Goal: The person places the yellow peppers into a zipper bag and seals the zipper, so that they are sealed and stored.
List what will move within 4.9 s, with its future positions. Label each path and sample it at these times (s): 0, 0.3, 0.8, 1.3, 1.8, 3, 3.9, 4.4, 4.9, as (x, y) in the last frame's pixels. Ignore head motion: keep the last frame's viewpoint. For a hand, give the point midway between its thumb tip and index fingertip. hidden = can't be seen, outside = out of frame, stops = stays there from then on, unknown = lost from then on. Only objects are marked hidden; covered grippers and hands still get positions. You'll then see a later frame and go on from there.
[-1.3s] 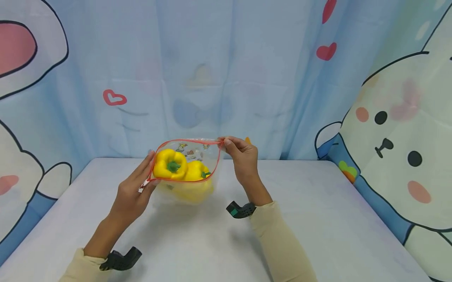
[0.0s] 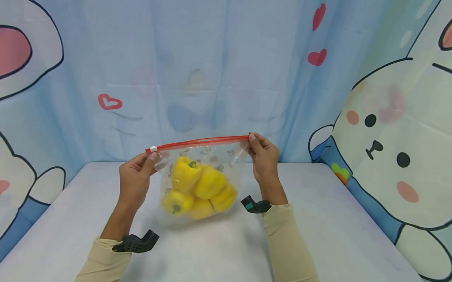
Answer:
clear zipper bag of yellow peppers: (200, 180) (199, 180) (200, 182) (196, 185) (197, 186) (189, 187) (189, 187) (192, 188) (193, 182)
left hand: (174, 152) (173, 153) (177, 154) (178, 159) (180, 160) (160, 155) (157, 155) (190, 185) (185, 180)
right hand: (261, 135) (262, 133) (222, 127) (173, 150) (172, 157) (223, 151) (253, 147) (254, 145) (242, 159)

